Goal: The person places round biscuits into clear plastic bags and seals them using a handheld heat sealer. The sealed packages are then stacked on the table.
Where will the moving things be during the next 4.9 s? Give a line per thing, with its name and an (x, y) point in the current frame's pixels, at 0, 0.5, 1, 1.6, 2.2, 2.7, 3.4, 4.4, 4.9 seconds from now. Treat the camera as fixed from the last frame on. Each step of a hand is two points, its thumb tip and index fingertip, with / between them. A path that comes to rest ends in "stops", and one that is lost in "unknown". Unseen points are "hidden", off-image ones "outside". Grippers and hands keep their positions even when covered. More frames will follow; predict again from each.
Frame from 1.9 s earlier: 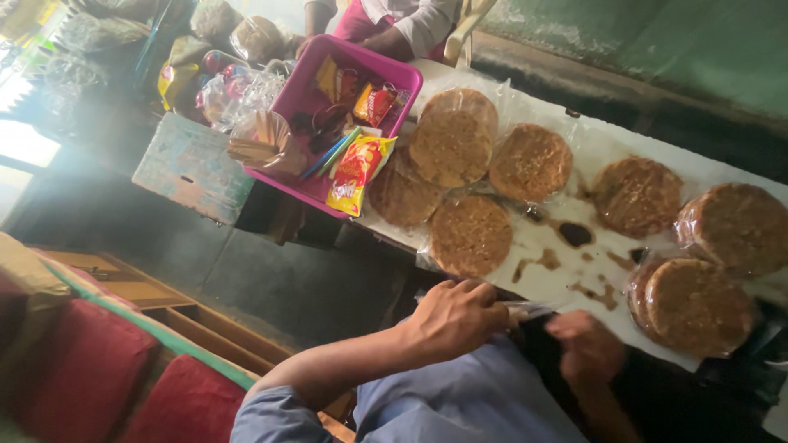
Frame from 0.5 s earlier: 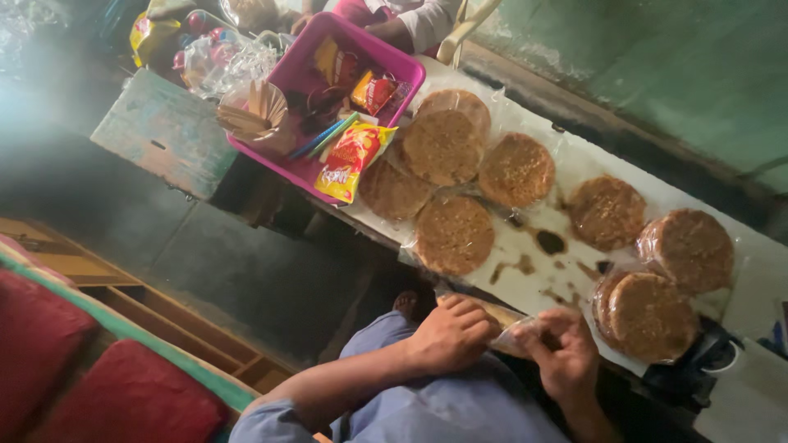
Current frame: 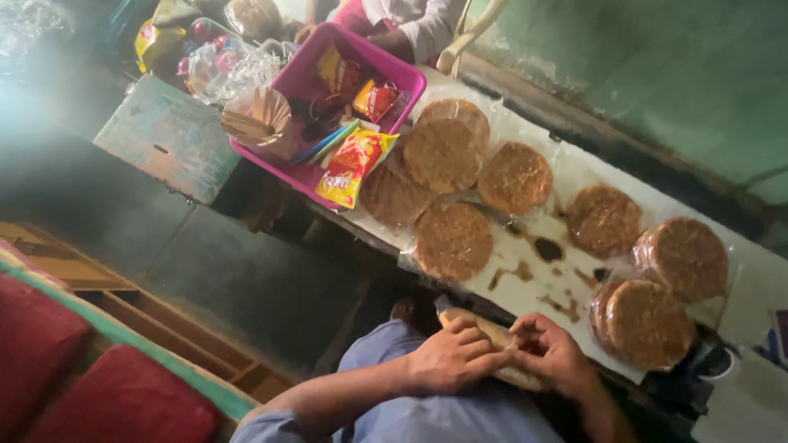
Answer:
round biscuit in clear plastic bag: (492, 347) (512, 384) (523, 332) (534, 338) (574, 399) (578, 426) (590, 410) (638, 393) (611, 327)
left hand: (485, 371)/(511, 353) (496, 385)/(510, 377) (525, 343)/(530, 329) (537, 352)/(544, 327) (569, 409)/(589, 392) (576, 436)/(591, 416) (628, 428)/(663, 411) (646, 400)/(651, 343) (606, 339)/(591, 273)
right hand: (511, 355)/(512, 333) (492, 379)/(475, 330) (500, 338)/(504, 304) (527, 342)/(569, 319) (596, 384)/(666, 414) (623, 385)/(653, 394) (652, 408)/(645, 400) (657, 404)/(657, 403) (614, 335)/(611, 333)

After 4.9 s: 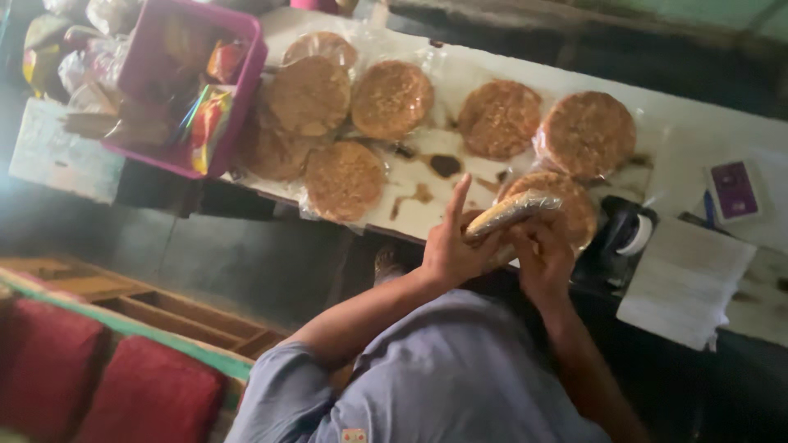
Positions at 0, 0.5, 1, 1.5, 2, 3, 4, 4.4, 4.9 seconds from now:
round biscuit in clear plastic bag: (511, 224) (466, 201) (428, 200) (390, 237) (520, 90) (492, 115) stops
round biscuit in clear plastic bag: (342, 181) (342, 181) (342, 181) (342, 181) (342, 181) (349, 183) (433, 227) (431, 241) (399, 251)
left hand: (501, 237)/(459, 176) (461, 219)/(422, 162) (423, 208)/(389, 147) (397, 244)/(388, 191) (351, 213)/(323, 191) (338, 207)/(333, 209) (430, 245)/(438, 235) (421, 214)/(438, 213) (397, 257)/(387, 197)
right hand: (515, 231)/(515, 229) (470, 207)/(478, 202) (438, 205)/(491, 170) (403, 247)/(398, 224) (517, 112)/(519, 105) (396, 190)/(394, 187) (535, 200)/(504, 172) (551, 214)/(522, 207) (515, 230)/(495, 231)

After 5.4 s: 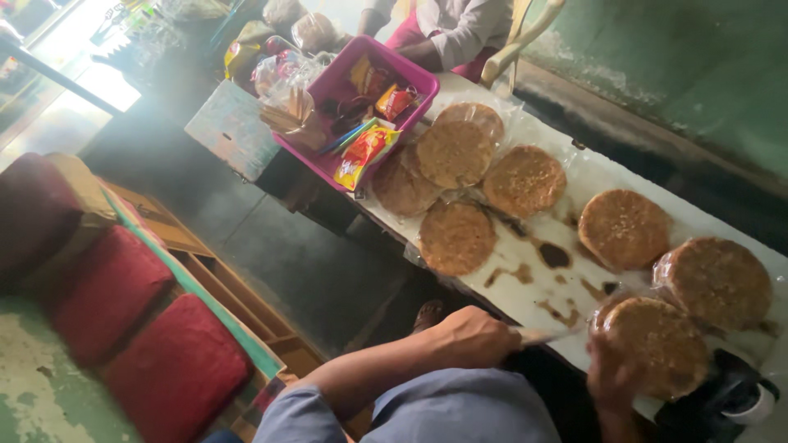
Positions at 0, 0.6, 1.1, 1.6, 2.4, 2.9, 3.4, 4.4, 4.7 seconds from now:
round biscuit in clear plastic bag: (529, 337) (499, 374) (489, 369) (513, 370) (554, 401) (576, 380) (604, 367) (594, 367) (621, 380)
left hand: (502, 352)/(508, 349) (497, 345)/(495, 335) (489, 305)/(488, 303) (506, 354)/(515, 337) (529, 388)/(555, 381) (553, 374)/(547, 343) (580, 416)/(607, 352) (582, 362)/(610, 347) (584, 391)/(615, 363)
right hand: (592, 339)/(591, 324) (503, 353)/(496, 333) (515, 351)/(514, 340) (544, 335)/(561, 329) (527, 361)/(519, 329) (539, 370)/(535, 342) (560, 326)/(571, 301) (558, 330)/(592, 326) (582, 390)/(608, 371)

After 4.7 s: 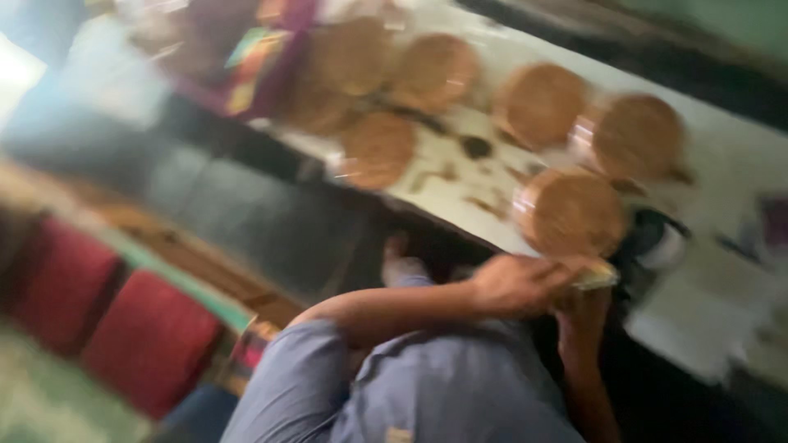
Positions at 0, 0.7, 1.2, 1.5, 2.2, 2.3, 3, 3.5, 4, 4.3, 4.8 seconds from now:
round biscuit in clear plastic bag: (573, 278) (602, 357) (588, 338) (595, 338) (630, 311) (622, 306) (576, 259) (541, 239) (540, 175) (563, 130) (565, 120)
left hand: (552, 297)/(579, 265) (612, 379)/(646, 361) (610, 339)/(657, 328) (609, 340)/(663, 326) (627, 307)/(644, 262) (621, 303)/(638, 257) (563, 259)/(581, 209) (530, 241)/(560, 184) (427, 174)/(421, 145) (376, 180)/(354, 167) (365, 172)/(358, 172)
right hand: (558, 298)/(582, 275) (669, 334)/(675, 325) (635, 335)/(630, 334) (644, 345)/(651, 343) (632, 317)/(636, 308) (624, 308)/(626, 301) (575, 254)/(611, 252) (548, 254)/(592, 232) (553, 212)/(555, 189) (547, 155)/(551, 150) (540, 164)/(547, 145)

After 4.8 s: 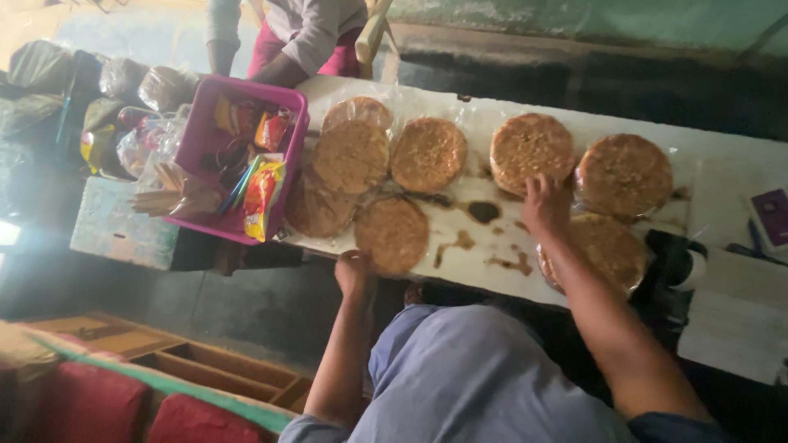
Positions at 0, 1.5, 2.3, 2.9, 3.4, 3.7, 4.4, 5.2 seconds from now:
round biscuit in clear plastic bag: (532, 154) (579, 149) stops
round biscuit in clear plastic bag: (392, 234) (537, 281) (589, 299) (558, 290) (541, 291) (563, 303) (596, 317) (591, 305)
left hand: (367, 252)/(360, 253) (497, 263)/(508, 260) (533, 269)/(546, 214) (520, 272)/(530, 276) (517, 246)/(524, 230) (554, 304)/(565, 286) (603, 331)/(616, 327) (575, 310)/(601, 290)
right hand: (524, 198)/(524, 180) (610, 261)/(594, 250) (639, 306)/(605, 298) (636, 309)/(598, 299) (600, 302)/(567, 295) (594, 319)/(564, 311) (577, 324)/(600, 311) (603, 321)/(609, 306)

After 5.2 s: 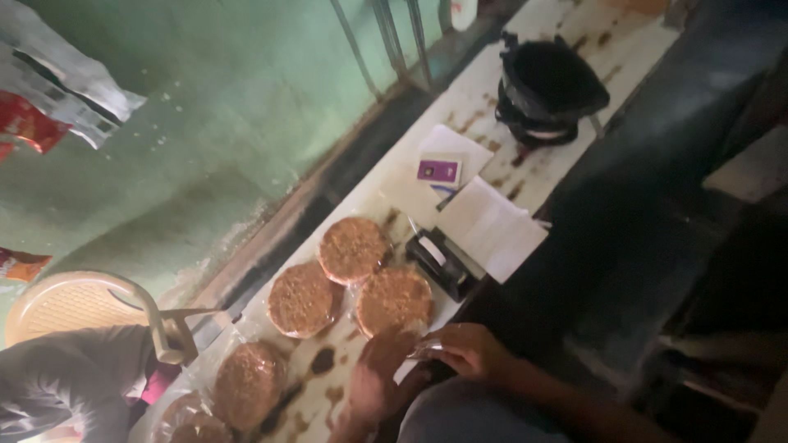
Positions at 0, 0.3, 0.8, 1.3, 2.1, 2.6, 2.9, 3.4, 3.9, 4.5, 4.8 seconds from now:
round biscuit in clear plastic bag: (421, 357) (419, 360) (440, 354) (471, 380) (452, 339) (439, 334) (467, 342) (464, 340) (464, 340) (451, 329) (433, 338)
left hand: (421, 370)/(411, 342) (421, 358)/(413, 341) (432, 364)/(429, 348) (462, 399)/(463, 380) (449, 351)/(441, 332) (435, 345)/(417, 335) (468, 348)/(461, 321) (482, 320)/(470, 270) (471, 315)/(472, 273) (448, 323)/(417, 284) (432, 337)/(403, 296)
right hand: (436, 358)/(424, 348) (425, 359)/(425, 356) (438, 340)/(446, 326) (480, 383)/(447, 349) (454, 338)/(450, 299) (468, 306)/(483, 276) (472, 258)/(475, 263) (485, 280)/(487, 267) (484, 279)/(486, 273) (463, 323)/(470, 313) (441, 332)/(441, 318)

